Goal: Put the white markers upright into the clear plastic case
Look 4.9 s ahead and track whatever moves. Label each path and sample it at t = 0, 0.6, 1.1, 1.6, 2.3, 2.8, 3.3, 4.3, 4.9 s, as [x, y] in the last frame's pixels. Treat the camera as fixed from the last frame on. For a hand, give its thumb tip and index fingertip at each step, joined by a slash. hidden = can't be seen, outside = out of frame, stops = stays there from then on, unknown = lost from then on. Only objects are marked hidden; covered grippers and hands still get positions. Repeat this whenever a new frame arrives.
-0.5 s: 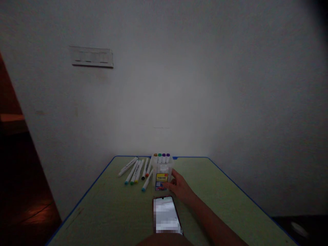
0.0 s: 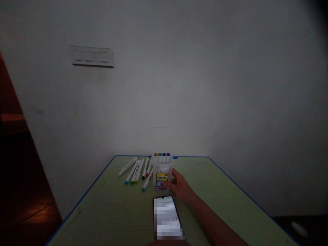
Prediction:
white marker with light blue cap: [147, 180] [147, 180] [148, 179] [146, 172] [144, 169] [126, 146] [158, 158] [157, 162] [161, 164]

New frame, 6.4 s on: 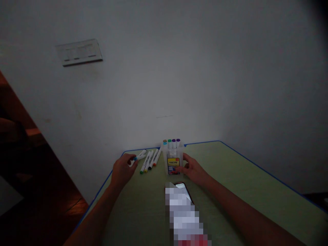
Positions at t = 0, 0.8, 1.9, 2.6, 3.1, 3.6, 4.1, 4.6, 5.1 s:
white marker with sky blue cap: [140, 156] [139, 155] [138, 156] [139, 157] [135, 156] [186, 135] [179, 127] [178, 148] [176, 149]
left hand: [136, 160]/[136, 157] [137, 156]/[134, 154] [137, 157]/[134, 155] [136, 157]/[136, 152] [129, 151]/[128, 148] [166, 123]/[162, 120] [164, 120]/[159, 117] [167, 146]/[168, 143] [168, 147]/[167, 142]

